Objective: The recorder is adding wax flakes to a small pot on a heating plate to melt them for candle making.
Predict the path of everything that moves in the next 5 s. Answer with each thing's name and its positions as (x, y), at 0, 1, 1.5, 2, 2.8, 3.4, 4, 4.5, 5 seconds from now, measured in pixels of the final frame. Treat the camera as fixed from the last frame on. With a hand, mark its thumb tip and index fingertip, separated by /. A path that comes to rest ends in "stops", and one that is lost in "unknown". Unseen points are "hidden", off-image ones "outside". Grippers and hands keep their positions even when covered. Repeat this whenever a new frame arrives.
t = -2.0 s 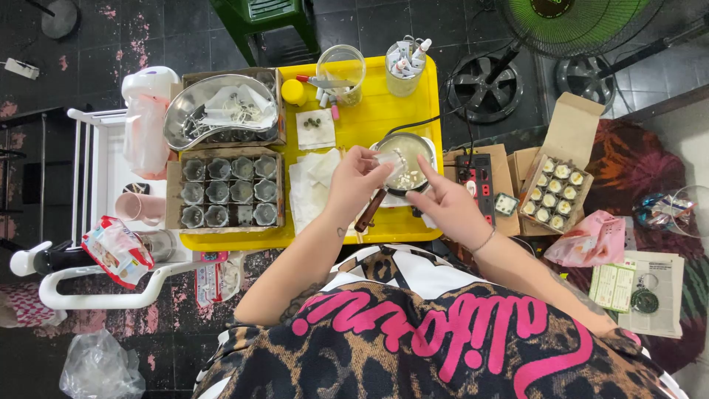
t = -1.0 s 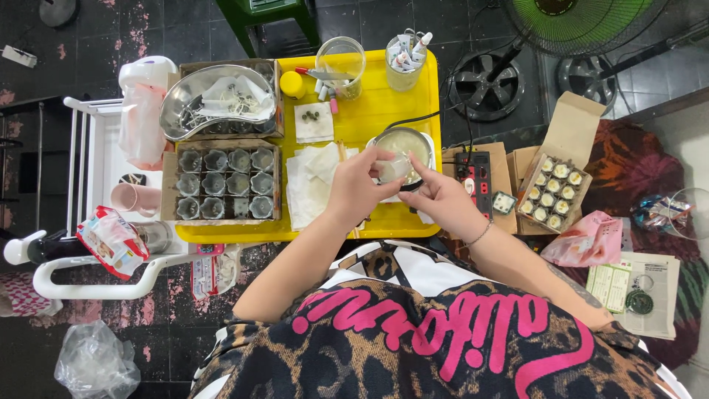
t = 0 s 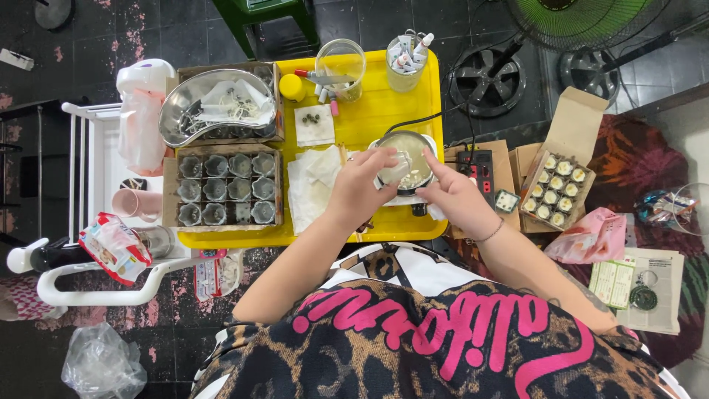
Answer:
crumpled white tissue: (435, 212) (436, 210) (436, 210) (435, 212) (432, 211) (429, 210) (449, 199) (469, 201) (467, 199)
left hand: (395, 186)/(393, 163) (398, 184)/(388, 162) (397, 185)/(391, 161) (398, 183)/(391, 159) (396, 182)/(390, 160) (396, 182)/(389, 159) (393, 181)/(383, 159) stops
right hand: (421, 193)/(423, 151) (461, 197)/(446, 160) (420, 190)/(411, 158) (424, 193)/(417, 174) (421, 193)/(413, 169) (420, 193)/(410, 169) (435, 181)/(425, 160) (454, 181)/(436, 167) (454, 177)/(444, 159)

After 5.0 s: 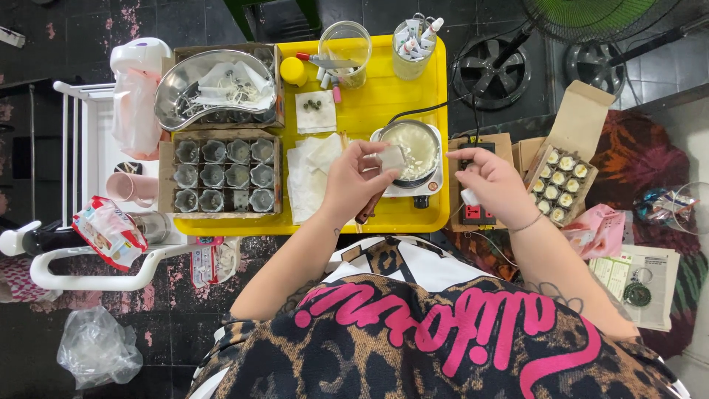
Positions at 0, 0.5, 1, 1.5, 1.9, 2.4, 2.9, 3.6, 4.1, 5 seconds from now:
small clear glass cup: (390, 160) (388, 155) (395, 157) (395, 157) (391, 158) (389, 159) (389, 160) (389, 162) (406, 157) (397, 158)
crumpled white tissue: (470, 197) (434, 211) (436, 207) (437, 205) hidden hidden hidden (453, 204) (466, 196) hidden
left hand: (394, 174)/(383, 151) (383, 156)/(387, 140) (390, 166)/(391, 144) (390, 163)/(389, 143) (389, 160)/(389, 141) (386, 162)/(388, 144) (385, 163)/(387, 144) (385, 165)/(386, 146) (404, 178)/(406, 149) (407, 170)/(404, 143)
right hand: (457, 175)/(448, 156) (419, 193)/(414, 154) (421, 185)/(411, 159) (422, 187)/(412, 159) (426, 182)/(425, 147) (461, 199)/(430, 164) (445, 200)/(426, 160) (433, 196)/(444, 171) (461, 179)/(463, 145) (420, 201)/(424, 150)

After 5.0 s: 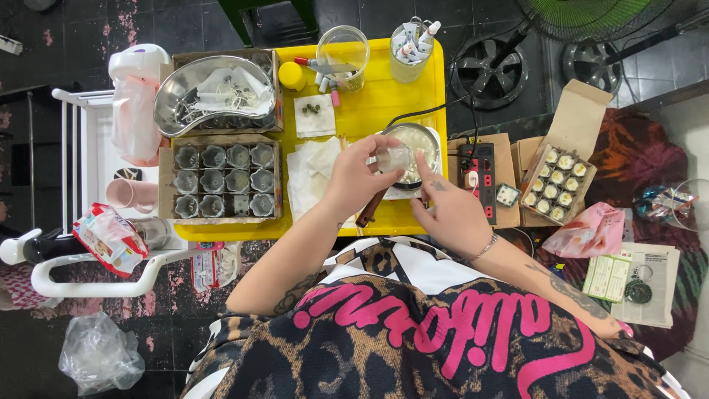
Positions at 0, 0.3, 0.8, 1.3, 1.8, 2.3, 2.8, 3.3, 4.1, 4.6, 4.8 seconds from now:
crumpled white tissue: hidden hidden hidden (443, 206) (455, 175) (463, 178) (455, 188) (446, 199) (432, 206) (423, 210) (427, 205)
left hand: (401, 172)/(398, 145) (405, 173)/(400, 146) (405, 173)/(401, 146) (394, 161)/(389, 138) (382, 156)/(383, 138) (380, 158)/(380, 138) (382, 158)/(387, 141) (385, 179)/(377, 156) (396, 170)/(390, 146) (400, 177)/(400, 154) (398, 177)/(398, 156)
right hand: (416, 202)/(418, 151) (411, 204)/(416, 148) (412, 199)/(415, 151) (430, 189)/(422, 148) (446, 159)/(421, 137) (456, 161)/(428, 137) (470, 163)/(440, 133) (427, 181)/(419, 150) (398, 197)/(404, 143) (407, 194)/(411, 153) (413, 191)/(416, 144)

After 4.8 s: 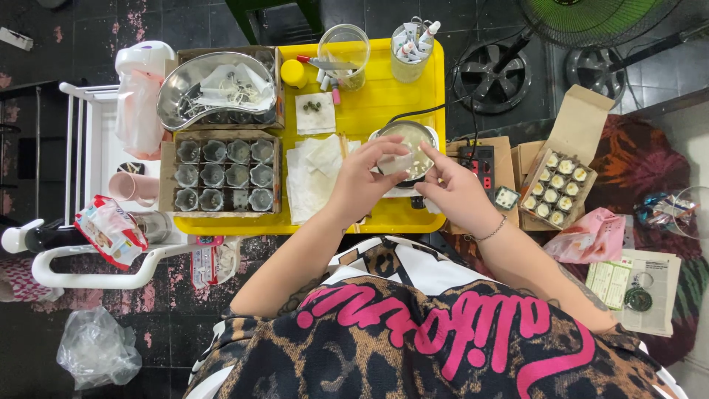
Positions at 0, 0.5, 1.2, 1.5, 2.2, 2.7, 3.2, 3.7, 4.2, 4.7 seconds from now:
crumpled white tissue: (432, 205) (436, 201) (442, 196) (444, 193) hidden hidden hidden (430, 209) (414, 206) hidden
left hand: (404, 175)/(405, 154) (403, 170)/(399, 147) (405, 167)/(397, 141) (400, 160)/(391, 133) (394, 159)/(386, 134) (392, 155)/(385, 132) (381, 151)/(380, 133) (377, 145)/(386, 138) (386, 151)/(387, 139) (386, 143)/(385, 134)
right hand: (418, 190)/(422, 144) (411, 196)/(419, 141) (415, 183)/(413, 140) (431, 177)/(421, 140) (434, 206)/(419, 162) (443, 193)/(432, 151) (444, 202)/(417, 172) (417, 189)/(412, 154) (409, 186)/(403, 158) (411, 189)/(404, 156)

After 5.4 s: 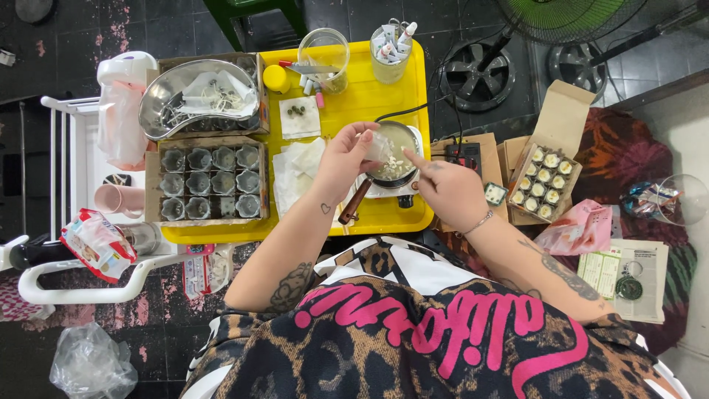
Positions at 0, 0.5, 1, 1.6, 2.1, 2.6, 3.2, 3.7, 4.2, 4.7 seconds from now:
crumpled white tissue: hidden (441, 191) hidden hidden hidden hidden (417, 201) (423, 198) (423, 192) hidden
left hand: (368, 134)/(376, 129) (371, 137)/(377, 128) (364, 139)/(371, 130) (363, 137)/(374, 131) (363, 137)/(373, 130) (369, 143)/(377, 133) (376, 145)/(379, 135) (369, 140)/(376, 133) (370, 141)/(377, 133) (366, 135)/(371, 137)
right hand: (421, 179)/(402, 152) (427, 169)/(408, 150) (434, 194)/(411, 158) (410, 187)/(399, 164) (409, 182)/(392, 161) (406, 184)/(394, 164) (404, 182)/(396, 159) (411, 177)/(400, 162) (411, 174)/(398, 158) (408, 180)/(394, 159)

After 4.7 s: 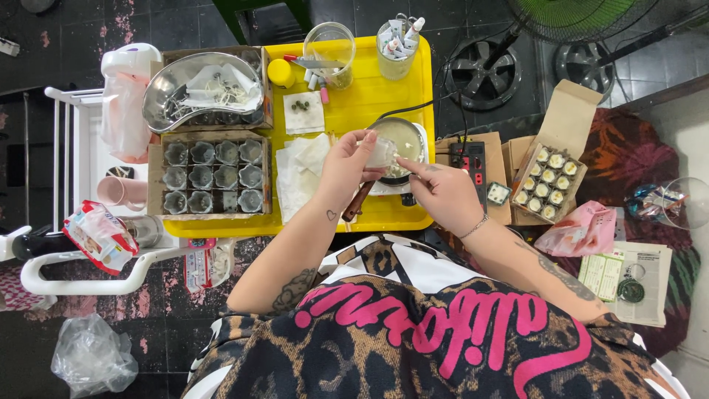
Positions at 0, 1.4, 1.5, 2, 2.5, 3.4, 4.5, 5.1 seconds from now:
crumpled white tissue: hidden (444, 187) (451, 191) (443, 216) (442, 211) (431, 219) hidden hidden
left hand: (371, 135)/(375, 137) (371, 133)/(377, 136) (370, 133)/(376, 135) (367, 134)/(374, 134) (369, 134)/(377, 136) (377, 139)/(378, 135) (387, 144)/(376, 132) (371, 131)/(373, 130)
right hand: (412, 181)/(398, 160) (430, 167)/(411, 151) (434, 172)/(413, 153) (433, 196)/(420, 169) (431, 194)/(425, 162) (419, 202)/(423, 158) (392, 188)/(401, 145) (406, 200)/(411, 160)

